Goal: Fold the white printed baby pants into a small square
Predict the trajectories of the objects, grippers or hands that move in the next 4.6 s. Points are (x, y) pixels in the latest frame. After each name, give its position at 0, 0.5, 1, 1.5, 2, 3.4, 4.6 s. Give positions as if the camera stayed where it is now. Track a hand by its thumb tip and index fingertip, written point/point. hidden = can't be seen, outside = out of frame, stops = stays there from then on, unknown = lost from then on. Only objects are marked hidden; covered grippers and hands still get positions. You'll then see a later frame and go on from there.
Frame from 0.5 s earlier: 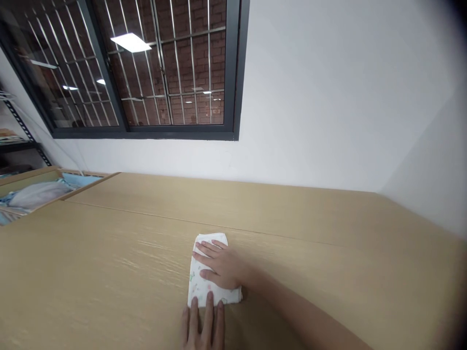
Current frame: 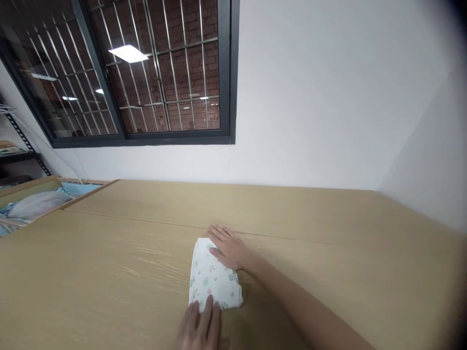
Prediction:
white printed baby pants: (213, 275) (213, 274) (210, 257) (212, 250) (213, 247) (213, 241) (203, 252)
left hand: (216, 325)/(216, 306) (196, 305)/(202, 310) (198, 273)/(194, 273) (196, 247)/(193, 252) (219, 259)/(211, 237) (197, 250)/(201, 245) unknown

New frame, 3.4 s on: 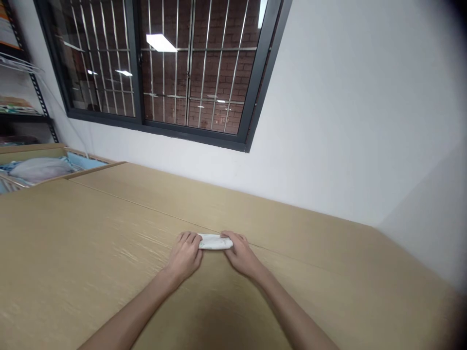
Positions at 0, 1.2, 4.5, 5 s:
white printed baby pants: (215, 242) (208, 252) hidden outside
right hand: (227, 246)/(221, 235) (195, 293)/(180, 271) unknown

